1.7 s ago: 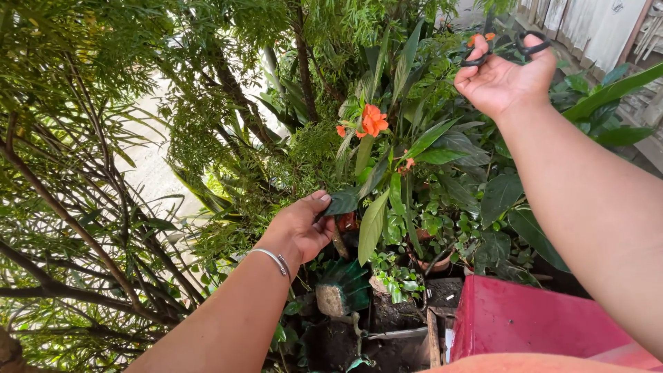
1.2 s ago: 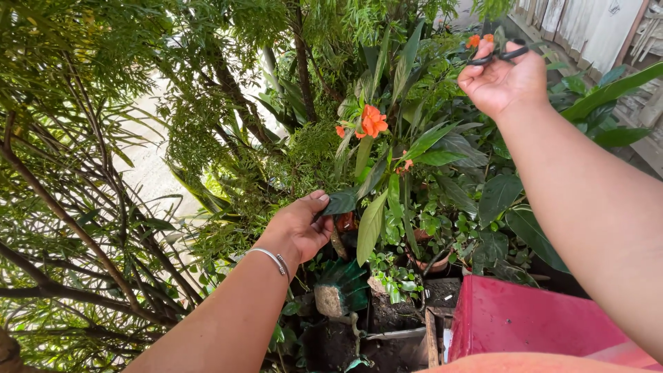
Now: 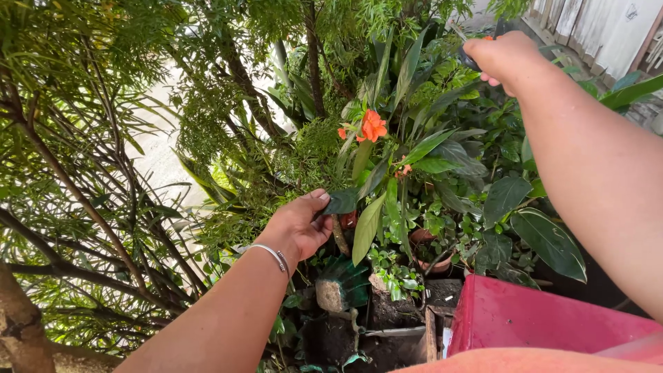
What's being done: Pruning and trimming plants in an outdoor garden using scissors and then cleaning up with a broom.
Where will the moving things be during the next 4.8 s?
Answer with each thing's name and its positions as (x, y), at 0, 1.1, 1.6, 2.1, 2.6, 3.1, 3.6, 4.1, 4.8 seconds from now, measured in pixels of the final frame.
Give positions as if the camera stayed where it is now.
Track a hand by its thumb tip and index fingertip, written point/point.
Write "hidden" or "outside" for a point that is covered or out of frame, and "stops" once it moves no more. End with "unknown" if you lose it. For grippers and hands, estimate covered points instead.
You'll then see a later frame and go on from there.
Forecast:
black-handled scissors: (466, 50) (468, 57) (465, 58) (468, 51) (460, 58) (439, 52) (427, 68) (408, 75) (403, 76)
leafy branch with orange flowers: (380, 167) (379, 173) (377, 183) (372, 188) (370, 189) (366, 190) stops
left hand: (323, 196)/(324, 192) (323, 202)/(323, 198) (322, 211)/(321, 207) (318, 216)/(316, 213) (317, 218)/(315, 214) (314, 219)/(311, 216) stops
right hand: (467, 48)/(480, 65) (477, 57)/(479, 81) (483, 62)/(492, 73) (480, 49)/(488, 62) (473, 60)/(485, 77) (447, 50)/(462, 65) (436, 72)/(444, 90) (413, 77)/(419, 93) (410, 82)/(413, 94)

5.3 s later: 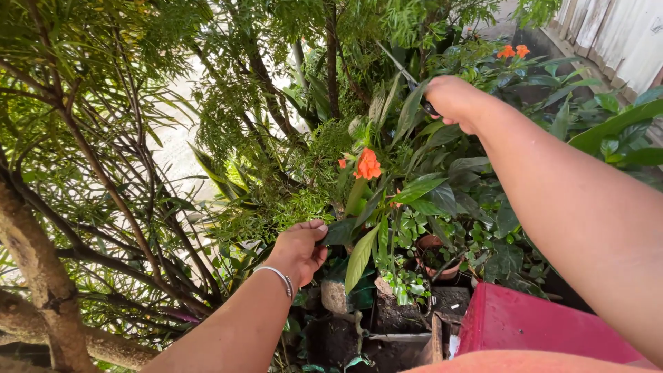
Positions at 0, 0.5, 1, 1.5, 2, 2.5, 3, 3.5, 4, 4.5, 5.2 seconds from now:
black-handled scissors: (414, 86) (437, 93) (426, 71) (451, 86) (458, 90) (446, 94) (444, 78) (443, 94) (444, 82) (462, 74) (485, 51)
right hand: (416, 85)/(423, 103) (444, 98)/(452, 110) (433, 74)/(448, 88) (461, 86)/(472, 103) (470, 89)/(440, 107) (451, 87)/(439, 101) (457, 71)/(424, 92) (450, 80)/(435, 91) (451, 69)/(430, 86) (469, 60)/(440, 86) (491, 33)/(469, 47)

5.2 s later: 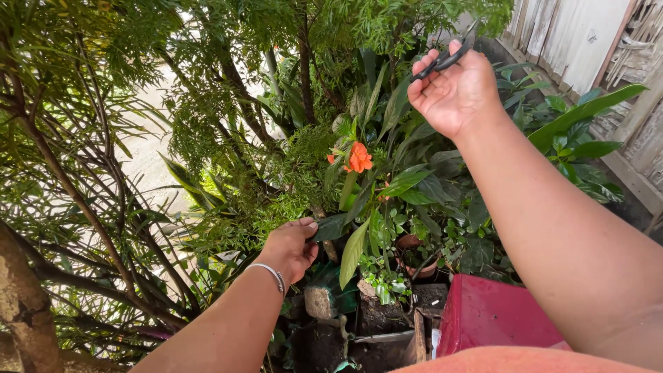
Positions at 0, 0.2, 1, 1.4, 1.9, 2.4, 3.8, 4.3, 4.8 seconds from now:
black-handled scissors: (450, 57) (454, 48) (457, 43) (466, 33) (466, 37) (463, 64) (467, 60) (481, 45) (482, 50)
right hand: (454, 40)/(435, 54) (473, 31)/(436, 52) (472, 32)/(434, 55) (485, 16)/(446, 39) (484, 30)/(445, 54) (478, 44)/(447, 62) (480, 43)/(456, 51) (495, 34)/(471, 37) (501, 37)/(457, 42)

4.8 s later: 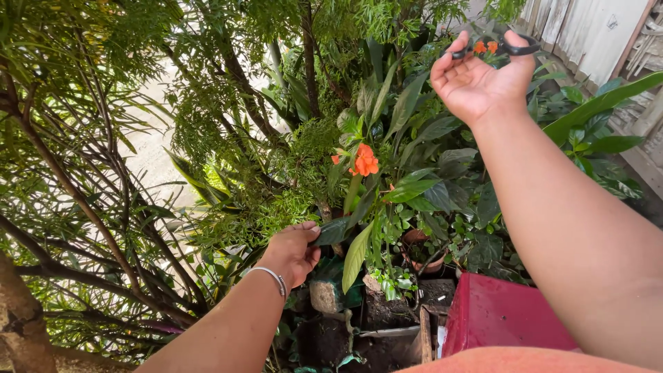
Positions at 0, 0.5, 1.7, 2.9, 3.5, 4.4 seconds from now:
black-handled scissors: (491, 44) (496, 58) (496, 76) (454, 65) (458, 68) (462, 61)
leafy branch with orange flowers: (372, 198) (367, 195) (369, 197) (369, 188) (368, 187) (373, 180)
right hand: (512, 30)/(465, 35) (518, 46)/(477, 56) (512, 61)/(490, 70) (465, 49)/(436, 68) (462, 63)/(451, 67) (475, 40)/(442, 70)

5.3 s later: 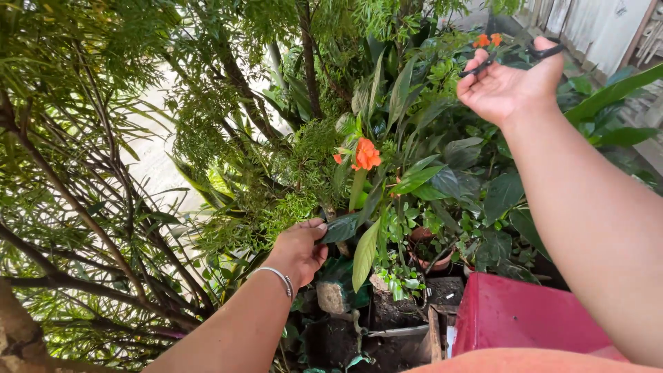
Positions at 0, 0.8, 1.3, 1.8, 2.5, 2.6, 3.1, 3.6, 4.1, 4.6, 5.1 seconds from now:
black-handled scissors: (503, 52) (504, 48) (501, 50) (504, 56) (401, 154) (393, 161) (400, 171) (366, 192) (316, 200) (317, 215) (231, 350)
leafy branch with orange flowers: (374, 193) (377, 202) (381, 196) (380, 198) (634, 99) stops
left hand: (323, 226)/(321, 223) (322, 231)/(321, 228) (325, 225)/(323, 221) (327, 225)/(326, 220) (315, 156)/(340, 165) (312, 136)/(340, 148) (357, 125)/(354, 132) (252, 139)/(259, 147) (253, 205)/(250, 207) (269, 205)/(277, 207) (153, 336)/(190, 326)
right hand: (541, 37)/(484, 52) (528, 36)/(478, 44) (522, 42)/(482, 51) (515, 40)/(492, 42) (420, 158)/(391, 180) (419, 169)/(387, 191) (450, 185)/(411, 220) (411, 200)/(384, 233) (349, 205)/(320, 235) (317, 250)/(300, 242) outside

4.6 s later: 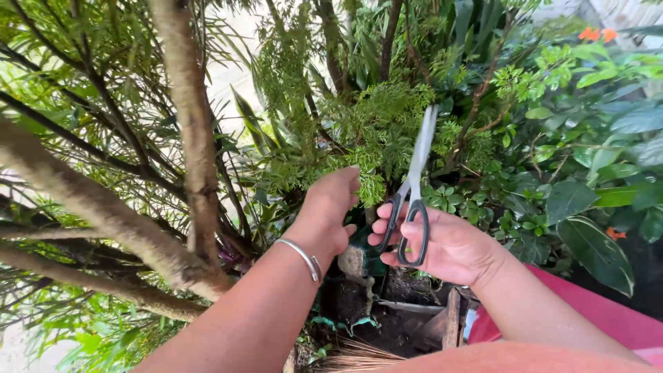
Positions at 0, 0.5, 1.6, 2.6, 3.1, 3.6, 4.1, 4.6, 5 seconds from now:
black-handled scissors: (412, 189) (346, 314) outside outside outside outside outside outside outside
left hand: (355, 168)/(355, 172) (297, 289)/(317, 283) outside outside outside outside outside outside outside
right hand: (409, 225)/(385, 213) outside/(302, 331) outside outside outside outside outside outside outside

